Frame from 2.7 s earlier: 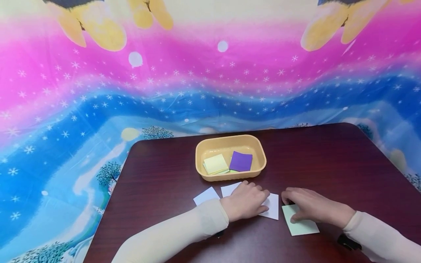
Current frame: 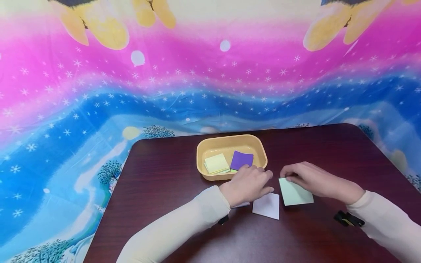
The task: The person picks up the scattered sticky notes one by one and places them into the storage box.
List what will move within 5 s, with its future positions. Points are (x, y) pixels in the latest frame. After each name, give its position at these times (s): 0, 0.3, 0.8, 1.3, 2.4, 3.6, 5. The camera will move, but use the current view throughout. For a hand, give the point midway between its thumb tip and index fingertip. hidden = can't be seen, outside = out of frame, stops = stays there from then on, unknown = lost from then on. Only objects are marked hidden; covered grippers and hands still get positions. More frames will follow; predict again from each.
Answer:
pale green sticky note pad: (296, 191) (294, 188) (291, 184) (287, 180) (275, 169) (262, 161) (246, 156)
left hand: (272, 186) (271, 184) (269, 178) (264, 175) (255, 168) (244, 161) (231, 157)
right hand: (286, 181) (285, 178) (283, 174) (280, 170) (268, 159) (256, 151) (242, 145)

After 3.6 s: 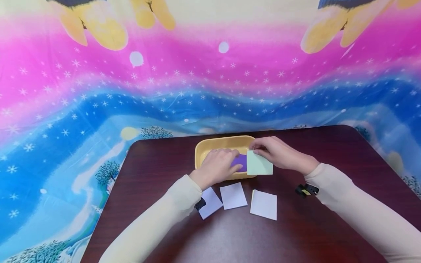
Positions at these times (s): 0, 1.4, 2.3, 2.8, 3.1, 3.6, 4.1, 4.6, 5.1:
pale green sticky note pad: (260, 162) (244, 156) (236, 161) (234, 163) (233, 163) (232, 165) stops
left hand: (242, 162) (229, 157) (223, 158) stops
right hand: (254, 151) (240, 146) (232, 151) (230, 154) (229, 155) (227, 156) stops

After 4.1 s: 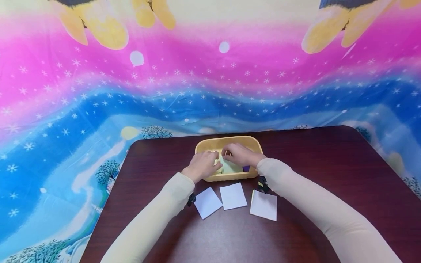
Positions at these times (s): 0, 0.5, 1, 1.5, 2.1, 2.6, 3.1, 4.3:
right hand: (225, 158) (225, 157) (225, 158) (224, 156) (226, 155) (226, 156) (227, 160) (229, 171)

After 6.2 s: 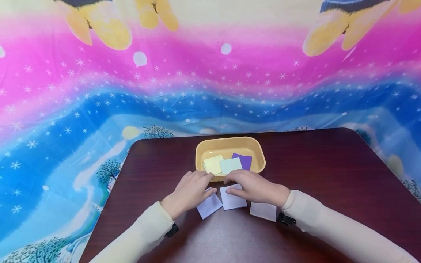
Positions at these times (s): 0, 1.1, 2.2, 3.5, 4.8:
lavender sticky note pad: (208, 203) (208, 203) (207, 204) (202, 198) (202, 189)
left hand: (216, 186) (210, 196) (208, 202) (203, 191) (204, 182)
right hand: (227, 188) (224, 202) (223, 202) (217, 196) (216, 182)

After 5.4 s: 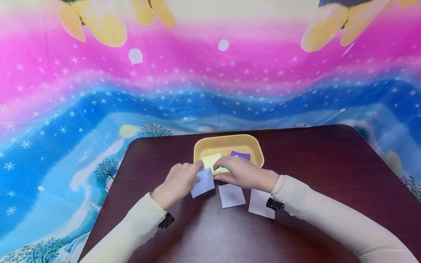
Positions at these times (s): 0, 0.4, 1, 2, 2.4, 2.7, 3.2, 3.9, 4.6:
lavender sticky note pad: (201, 183) (202, 178) (204, 172) (208, 164) (208, 161) (208, 160) (208, 158) (211, 157) (215, 161)
left hand: (203, 177) (204, 172) (206, 166) (209, 158) (210, 156) (210, 154) (210, 151) (214, 150) (217, 155)
right hand: (216, 175) (218, 171) (222, 165) (227, 161) (229, 159) (230, 158) stops

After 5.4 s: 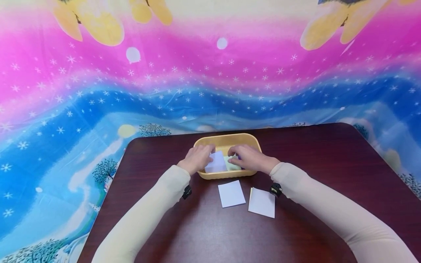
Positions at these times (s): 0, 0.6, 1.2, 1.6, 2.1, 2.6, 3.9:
left hand: (216, 157) (214, 157) (217, 157) (218, 155) (220, 154) (223, 155) (234, 162)
right hand: (230, 160) (229, 160) (229, 160) (229, 160) (230, 159) (232, 160) (240, 164)

